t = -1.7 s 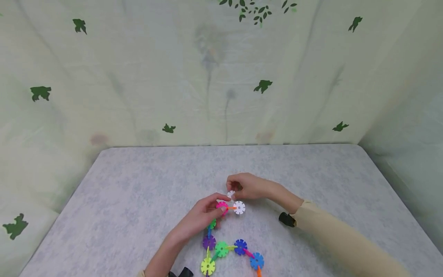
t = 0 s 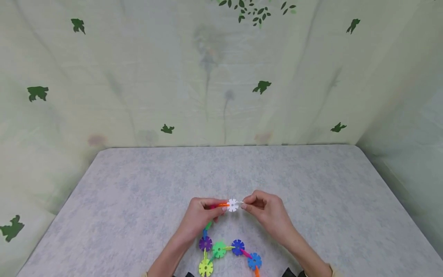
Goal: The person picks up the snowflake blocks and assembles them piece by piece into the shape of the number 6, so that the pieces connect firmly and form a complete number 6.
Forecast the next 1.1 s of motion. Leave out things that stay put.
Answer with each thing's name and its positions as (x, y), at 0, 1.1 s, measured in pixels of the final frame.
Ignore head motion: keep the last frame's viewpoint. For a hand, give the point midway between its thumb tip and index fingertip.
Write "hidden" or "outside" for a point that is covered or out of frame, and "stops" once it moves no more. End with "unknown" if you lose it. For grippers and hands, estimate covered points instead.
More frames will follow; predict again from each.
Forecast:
right hand: (236, 205) (239, 252)

